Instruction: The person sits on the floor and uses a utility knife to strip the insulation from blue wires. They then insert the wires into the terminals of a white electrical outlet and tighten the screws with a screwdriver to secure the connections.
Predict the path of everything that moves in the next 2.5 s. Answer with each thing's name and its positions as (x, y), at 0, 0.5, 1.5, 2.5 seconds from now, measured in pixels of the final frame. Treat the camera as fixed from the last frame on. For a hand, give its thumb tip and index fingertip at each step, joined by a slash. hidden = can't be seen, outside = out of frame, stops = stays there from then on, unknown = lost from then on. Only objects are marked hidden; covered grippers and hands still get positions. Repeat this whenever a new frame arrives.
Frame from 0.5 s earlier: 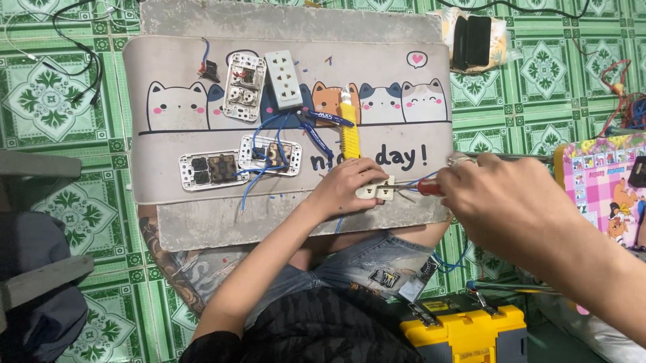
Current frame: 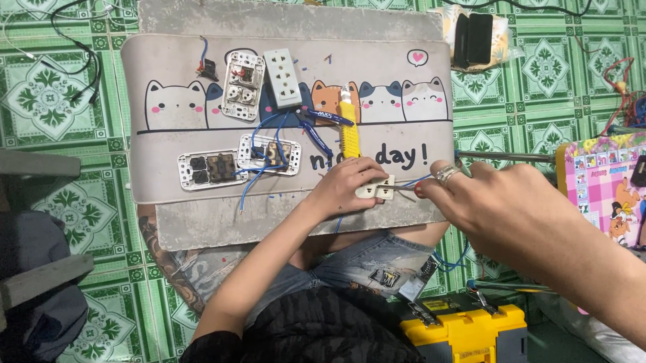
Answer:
red-handled screwdriver: (422, 188) (422, 192) (423, 194) (452, 120)
white electrical outlet block: (371, 189) (371, 189) (371, 189) (374, 175)
left hand: (376, 198)/(384, 178) (376, 198)/(384, 178) (376, 198)/(385, 180) (380, 194)/(384, 151)
right hand: (461, 198)/(436, 171) (444, 197)/(458, 184) (455, 194)/(461, 180) (463, 144)/(474, 136)

